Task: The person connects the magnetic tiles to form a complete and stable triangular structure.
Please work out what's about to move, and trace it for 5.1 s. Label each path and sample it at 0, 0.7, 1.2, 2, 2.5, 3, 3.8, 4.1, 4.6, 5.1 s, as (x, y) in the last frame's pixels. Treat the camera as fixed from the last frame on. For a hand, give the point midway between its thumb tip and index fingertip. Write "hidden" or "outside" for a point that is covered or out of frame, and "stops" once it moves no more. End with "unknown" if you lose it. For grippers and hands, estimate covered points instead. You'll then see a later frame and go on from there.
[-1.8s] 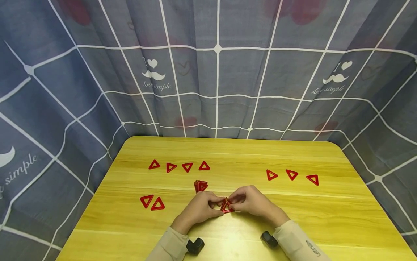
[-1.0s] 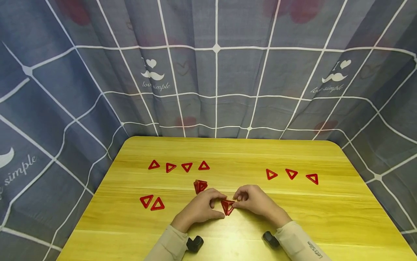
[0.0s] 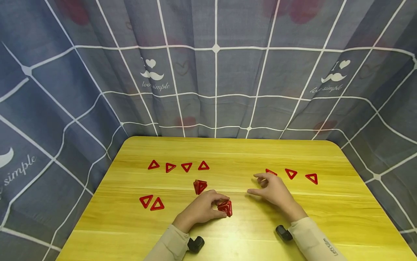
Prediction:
red triangular magnetic tile: (270, 173) (270, 173) (270, 174) (250, 190) (238, 203) (231, 206) (229, 206) (230, 205) hidden hidden
left hand: (227, 210) (227, 210) (227, 210) (226, 210) (226, 209) (226, 210) (226, 209) (226, 209) (221, 206) (208, 207)
right hand: (250, 186) (270, 175) (268, 177) (247, 194) (234, 207) (227, 211) (228, 210) (227, 211) (226, 207) (225, 205)

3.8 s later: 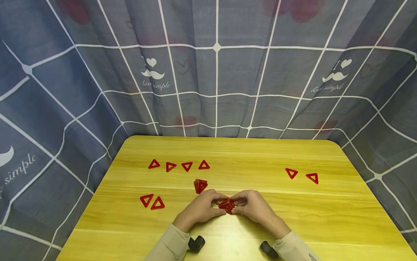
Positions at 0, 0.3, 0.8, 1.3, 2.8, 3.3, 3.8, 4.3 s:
red magnetic tile pyramid: (226, 206) (226, 205) (227, 205) (227, 203) (242, 175) stops
red triangular magnetic tile: (158, 204) (158, 204) (158, 204) (158, 204) (158, 204) (182, 200) (225, 205) (231, 207)
left hand: (226, 209) (227, 208) (222, 205) (208, 207) (158, 205) (183, 203) (226, 209) (232, 209)
right hand: (229, 209) (227, 210) (226, 207) (225, 205) (242, 177) stops

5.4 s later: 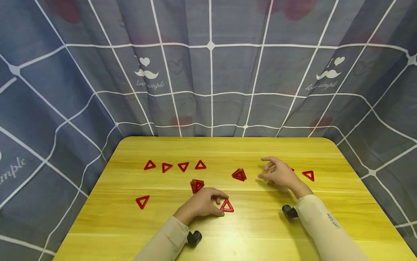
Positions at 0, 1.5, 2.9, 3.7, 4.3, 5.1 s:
red triangular magnetic tile: (291, 170) (287, 170) (278, 176) (255, 189) (241, 198) (231, 204)
right hand: (261, 169) (286, 173) (276, 179) (253, 193) (238, 203) (229, 207)

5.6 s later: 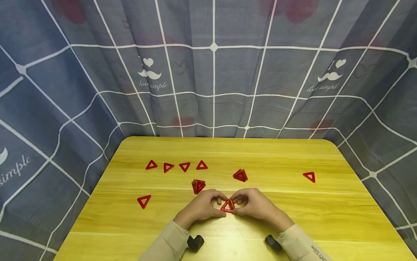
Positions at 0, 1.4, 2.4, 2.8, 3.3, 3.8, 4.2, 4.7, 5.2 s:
right hand: (230, 209) (232, 213) (231, 212) (232, 211) (234, 208) (260, 187) (286, 177) (305, 175) (307, 177)

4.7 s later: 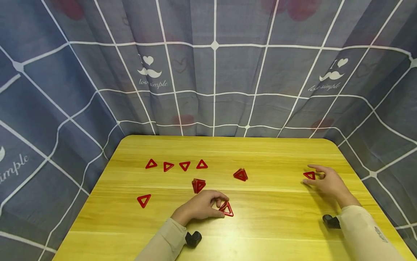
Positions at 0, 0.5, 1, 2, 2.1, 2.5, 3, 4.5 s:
red triangular magnetic tile: (310, 175) (310, 175) (311, 176) (289, 181) (285, 183) (264, 192) (243, 202) (230, 209)
right hand: (306, 174) (308, 177) (309, 179) (287, 183) (282, 185) (261, 195) (241, 205) (229, 211)

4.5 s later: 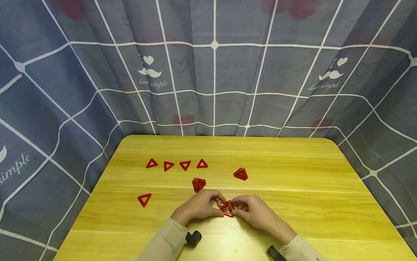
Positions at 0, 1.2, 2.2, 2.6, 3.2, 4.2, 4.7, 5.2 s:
red triangular magnetic tile: (144, 199) (144, 199) (144, 199) (144, 199) (144, 198) (188, 202) (214, 206) (221, 209)
left hand: (224, 212) (222, 205) (160, 193) (144, 197) (146, 201) (188, 207) (215, 211) (223, 214)

